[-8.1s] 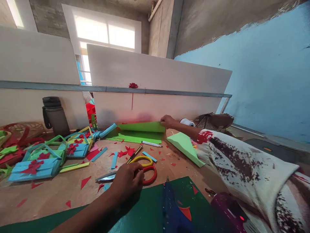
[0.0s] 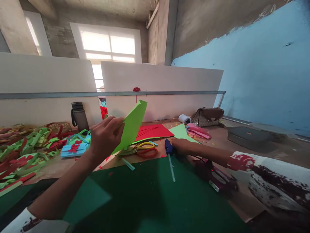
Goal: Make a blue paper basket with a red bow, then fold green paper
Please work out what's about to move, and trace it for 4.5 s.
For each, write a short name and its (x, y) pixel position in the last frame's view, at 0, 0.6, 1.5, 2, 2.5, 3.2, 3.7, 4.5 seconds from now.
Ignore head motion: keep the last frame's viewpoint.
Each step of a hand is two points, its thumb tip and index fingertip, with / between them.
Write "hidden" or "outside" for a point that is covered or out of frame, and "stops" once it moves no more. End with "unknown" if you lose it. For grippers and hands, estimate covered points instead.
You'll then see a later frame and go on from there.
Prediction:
bright green paper sheet: (131, 127) (128, 158) (123, 181) (128, 180) (130, 192) (128, 207) (126, 202) (132, 192)
blue glue gun: (170, 147) (172, 146) (176, 145) stops
left hand: (122, 123)/(124, 122) (134, 178)/(133, 182) (129, 205)/(135, 211) (136, 208)/(133, 218) (116, 214)/(104, 232) (123, 202)/(116, 209) (129, 197)/(119, 214) (139, 187)/(123, 208)
right hand: (171, 150)/(170, 145) (164, 161)/(156, 143) (164, 199)/(162, 205) (159, 197)/(164, 205) (160, 199)/(155, 190) (165, 219)/(148, 186) (166, 196)/(152, 179) (173, 206)/(160, 201)

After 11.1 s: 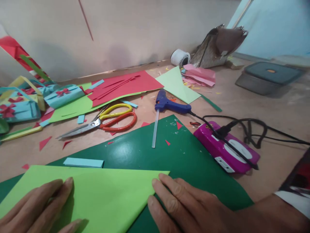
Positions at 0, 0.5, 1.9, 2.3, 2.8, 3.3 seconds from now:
bright green paper sheet: (92, 197) (81, 212) outside outside outside outside
right hand: (162, 213)/(151, 201) outside/(154, 191) outside/(130, 184) (93, 220)/(80, 201) (98, 214)/(90, 182) (101, 214)/(92, 182)

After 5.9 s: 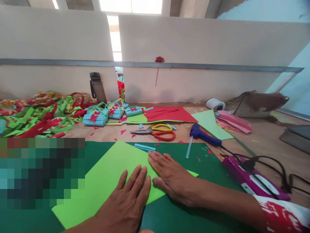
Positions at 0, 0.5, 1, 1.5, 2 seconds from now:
bright green paper sheet: (119, 178) (120, 174) (119, 174) (126, 174) (128, 173)
left hand: outside/(155, 182) (154, 213)/(163, 181) (154, 213)/(164, 186) (155, 210)/(154, 210) (149, 195)/(158, 190)
right hand: (152, 181)/(147, 161) (158, 165)/(158, 164) (153, 153)/(150, 148) (155, 163)/(162, 164) (157, 167)/(154, 158)

